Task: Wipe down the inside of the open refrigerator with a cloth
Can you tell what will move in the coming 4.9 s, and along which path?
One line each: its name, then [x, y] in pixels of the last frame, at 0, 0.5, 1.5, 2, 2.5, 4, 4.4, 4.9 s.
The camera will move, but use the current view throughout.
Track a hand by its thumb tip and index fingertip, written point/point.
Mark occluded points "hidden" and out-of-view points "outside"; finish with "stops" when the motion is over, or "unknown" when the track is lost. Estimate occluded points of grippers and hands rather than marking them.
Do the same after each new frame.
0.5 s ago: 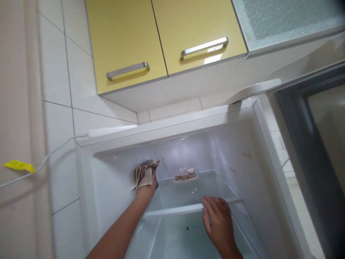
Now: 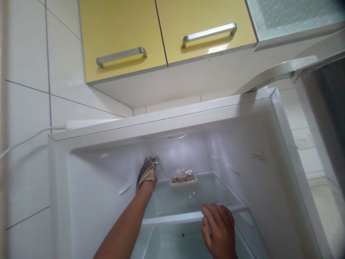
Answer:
gray-brown cloth with beige edges: [148, 171] [132, 180] [141, 156] [131, 159] [117, 163] [143, 171] [128, 185] [99, 216]
left hand: [158, 173]/[159, 167] [135, 195]/[141, 184] [145, 159]/[148, 159] unknown
right hand: [206, 219]/[200, 210] [207, 219]/[199, 210] [209, 222]/[200, 210] [209, 222]/[201, 209] [210, 223]/[199, 209] [210, 219]/[200, 208] [207, 222]/[199, 208] [210, 228]/[199, 209]

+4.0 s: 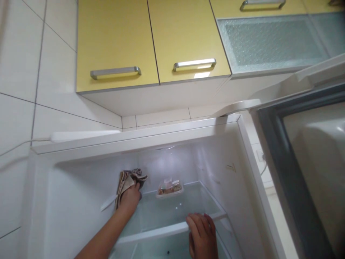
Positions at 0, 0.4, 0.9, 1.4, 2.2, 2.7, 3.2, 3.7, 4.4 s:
gray-brown cloth with beige edges: [130, 183] [113, 199] [78, 236] [89, 211] [110, 167] [137, 158] [141, 157] [107, 168] [196, 152]
left hand: [135, 196]/[139, 195] [115, 217]/[123, 216] outside/[97, 255] unknown
right hand: [195, 230]/[186, 219] [192, 232]/[184, 219] [195, 238]/[185, 220] [196, 238]/[185, 220] [196, 237]/[185, 220] [196, 234]/[186, 218] [198, 233]/[186, 220] [196, 237]/[186, 220] [198, 237]/[186, 221]

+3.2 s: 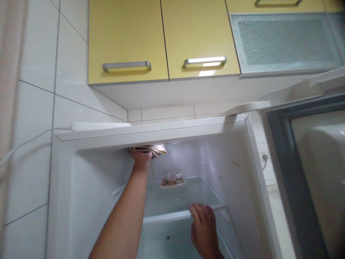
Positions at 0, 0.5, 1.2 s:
gray-brown cloth with beige edges: [148, 150] [121, 158] [202, 147]
left hand: [131, 141]/[144, 134] [88, 144]/[100, 127] [179, 134]/[188, 123]

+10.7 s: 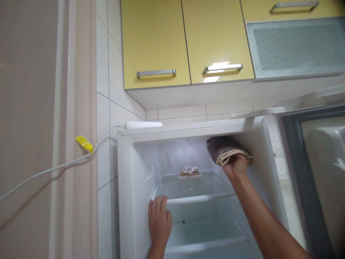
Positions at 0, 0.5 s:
gray-brown cloth with beige edges: [227, 150] [240, 180]
right hand: [231, 151]/[231, 148] [224, 185]/[220, 174]

